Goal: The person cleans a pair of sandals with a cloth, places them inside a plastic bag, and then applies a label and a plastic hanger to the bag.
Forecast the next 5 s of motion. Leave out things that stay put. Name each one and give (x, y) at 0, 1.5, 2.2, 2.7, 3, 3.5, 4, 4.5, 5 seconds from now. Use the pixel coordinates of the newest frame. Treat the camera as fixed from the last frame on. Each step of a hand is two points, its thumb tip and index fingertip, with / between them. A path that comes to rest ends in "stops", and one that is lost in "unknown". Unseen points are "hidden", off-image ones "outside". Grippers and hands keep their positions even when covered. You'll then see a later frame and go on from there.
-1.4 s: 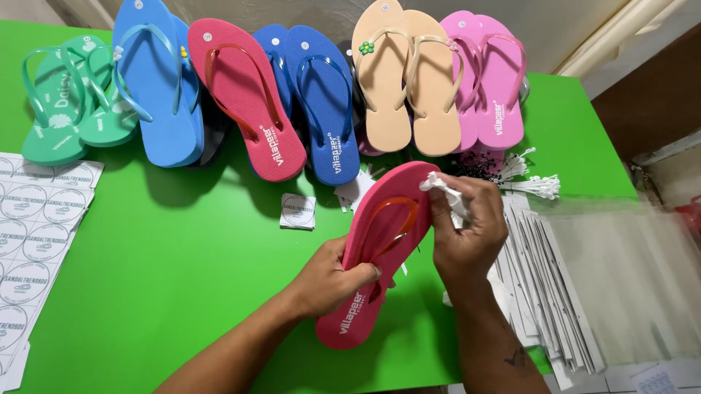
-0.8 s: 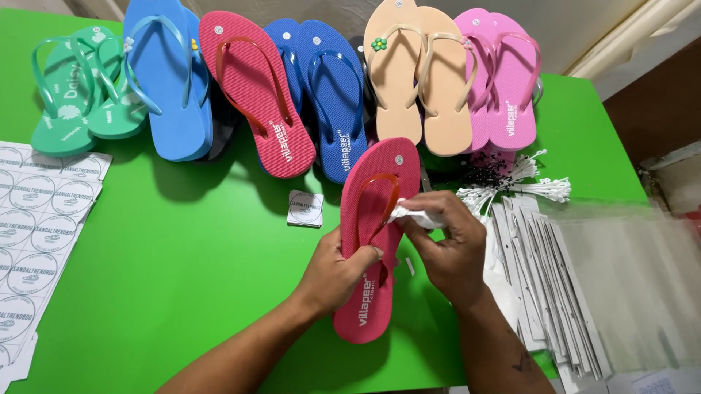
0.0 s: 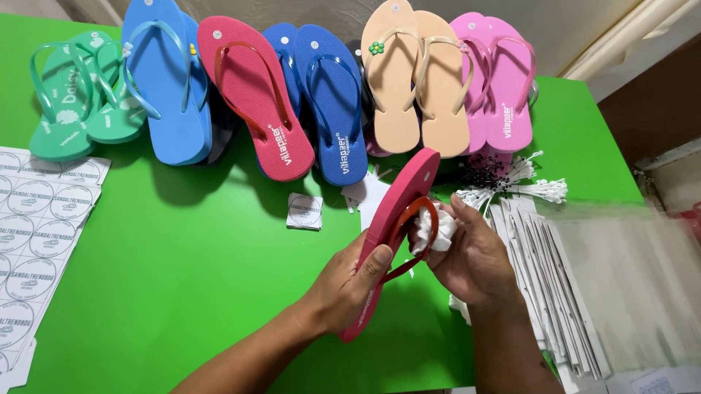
red flip-flop sandal: (388, 241) (377, 243) (355, 219) (394, 236) (401, 235) (368, 228) (353, 213) (362, 218) (371, 226)
small crumpled white cloth: (435, 230) (434, 212) (427, 227) (442, 228) (434, 250) (408, 242) (385, 261) (441, 211) (445, 216)
left hand: (383, 248)/(403, 234) (384, 238)/(388, 211) (373, 228)/(366, 197) (413, 271)/(396, 214) (422, 267)/(394, 213) (377, 227)/(370, 206) (368, 231)/(341, 188) (327, 191)/(378, 209) (358, 205)/(396, 227)
right hand: (452, 196)/(420, 216) (425, 211)/(428, 186) (453, 208)/(426, 209) (463, 207)/(435, 206) (445, 212)/(440, 208) (393, 239)/(400, 222) (368, 256)/(378, 225) (443, 217)/(445, 188) (444, 222)/(465, 209)

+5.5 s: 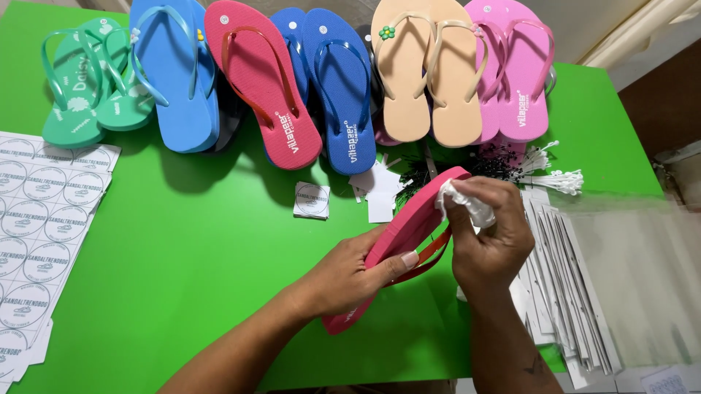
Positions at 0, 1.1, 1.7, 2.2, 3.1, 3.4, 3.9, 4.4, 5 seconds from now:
red flip-flop sandal: (400, 243) (393, 239) (397, 242) (385, 262) (223, 261) stops
red flip-flop sandal: (263, 84) (263, 84) (263, 84) (263, 84) (263, 84) (263, 84) (263, 84) (261, 86) (413, 209)
small crumpled white cloth: (464, 202) hidden hidden (482, 223) stops
left hand: (414, 258)/(416, 241) (382, 204)/(420, 241) (383, 213)/(417, 236) (379, 209)/(389, 203) (185, 198)/(176, 184) (240, 245)/(208, 196) (313, 147)/(245, 97) (315, 125)/(220, 66) (379, 253)/(344, 180)
right hand: (446, 195)/(456, 188) (418, 218)/(427, 179) (450, 175)/(429, 196) (416, 193)/(405, 201) (374, 218)/(359, 230) (366, 227)/(354, 235) (361, 233)/(354, 241) (361, 246)/(357, 246) (457, 187)/(423, 190)

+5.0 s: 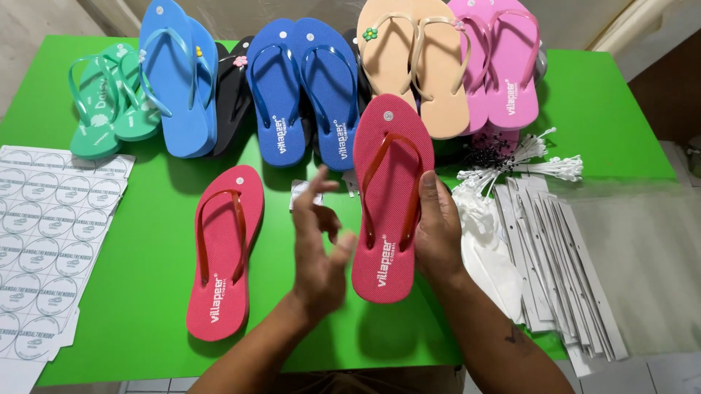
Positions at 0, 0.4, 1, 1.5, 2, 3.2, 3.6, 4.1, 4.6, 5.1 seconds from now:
red flip-flop sandal: (390, 197) (373, 204) (371, 218) (369, 224) (378, 202) (335, 208) (330, 200) (296, 184) (286, 174) (316, 182)
small crumpled white cloth: (473, 208) (473, 208) (473, 208) (458, 208) (462, 130) (380, 142) (363, 190) (320, 198) (359, 165) (357, 184)
left hand: (350, 236)/(319, 171) (368, 178)/(364, 160) (363, 188)/(363, 170) (368, 196)/(362, 177) (381, 180)/(373, 148) (324, 180)/(338, 138) (319, 170)/(337, 142) (263, 148)/(293, 141) (266, 161)/(262, 119) (331, 189)/(293, 126)
right hand: (429, 173)/(399, 178) (412, 178)/(398, 174) (399, 186)/(421, 160) (463, 216)/(479, 210) (486, 129)/(494, 107) (341, 130)/(361, 153) (352, 123)/(363, 186) (325, 145)/(326, 198) (363, 149)/(363, 139) (369, 136)/(344, 157)

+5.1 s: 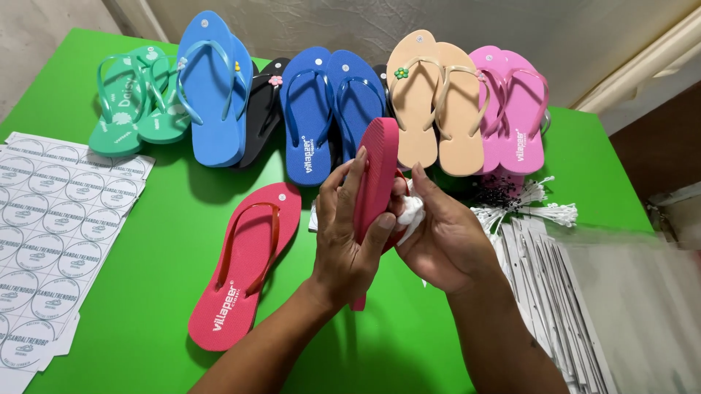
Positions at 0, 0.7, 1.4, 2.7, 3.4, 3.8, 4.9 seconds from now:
red flip-flop sandal: (373, 208) (328, 204) (342, 203) (387, 244) (390, 248) (388, 246) (387, 242)
small crumpled white cloth: (409, 213) (347, 236) (386, 207) (403, 174) (403, 183) (440, 160) (397, 195)
left hand: (389, 217)/(357, 153) (310, 168)/(285, 139) (309, 171)/(338, 154) (413, 228)/(405, 192) (422, 236)/(414, 195) (417, 232)/(407, 194) (410, 231)/(401, 186)
right hand: (419, 169)/(397, 186) (359, 204)/(340, 238) (355, 210)/(384, 210) (395, 196)/(409, 163) (401, 187)/(411, 175) (435, 164)/(450, 156) (398, 201)/(406, 190)

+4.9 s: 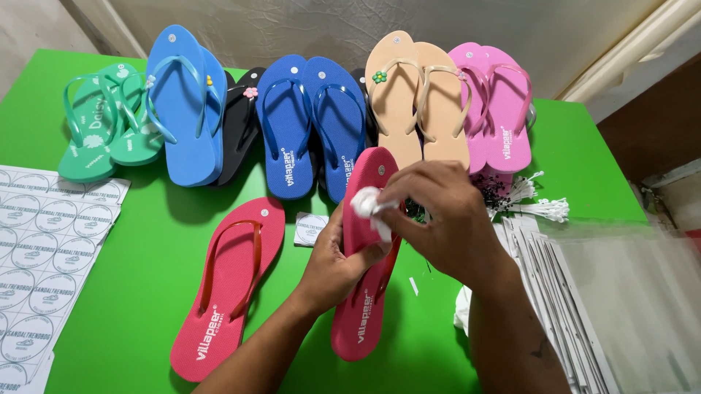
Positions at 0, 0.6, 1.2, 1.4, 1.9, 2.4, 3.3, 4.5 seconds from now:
red flip-flop sandal: (367, 254) (370, 251) (327, 229) (332, 232) (337, 235) (329, 230) (334, 227) (337, 228)
small crumpled white cloth: (370, 207) (403, 162) (317, 226) (319, 214) (330, 198) (328, 230) (339, 210) (384, 188)
left hand: (389, 241)/(378, 195) (376, 230)/(380, 197) (268, 189)/(330, 198) (291, 211)/(337, 200) (289, 208)/(329, 180) (289, 198)/(327, 185) (296, 208)/(324, 181) (338, 217)/(333, 198)
right hand: (372, 213)/(379, 202) (404, 164)/(419, 158) (328, 227)/(318, 214) (328, 210)/(327, 203) (352, 205)/(333, 194) (334, 237)/(326, 213) (344, 204)/(337, 196) (387, 185)/(383, 175)

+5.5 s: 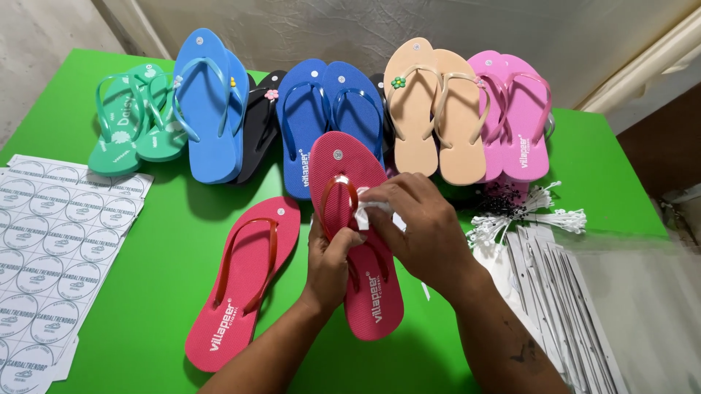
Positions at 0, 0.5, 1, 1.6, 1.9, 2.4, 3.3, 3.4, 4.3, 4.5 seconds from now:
red flip-flop sandal: (357, 235) (379, 249) (353, 231) (356, 232) (351, 226) (345, 218) (331, 210) (343, 214) (333, 201) (330, 203)
small crumpled white cloth: (369, 210) (396, 181) (390, 208) (384, 228) (408, 243) (379, 224) (352, 247) (359, 253) (365, 282) (372, 279)
left hand: (362, 237)/(356, 206) (385, 255)/(386, 225) (355, 230)/(348, 202) (363, 235)/(356, 194) (355, 208)/(350, 184) (316, 196)/(347, 178) (298, 200)/(349, 186) (312, 198)/(368, 191) (303, 209)/(365, 201) (301, 209)/(365, 201)
right hand: (364, 203)/(363, 197) (400, 181)/(395, 173) (396, 209)/(387, 202) (387, 230)/(379, 221) (409, 243)/(405, 235) (376, 227)/(375, 216) (349, 273)/(344, 232) (367, 273)/(354, 239) (358, 295)/(358, 277) (366, 286)/(367, 274)

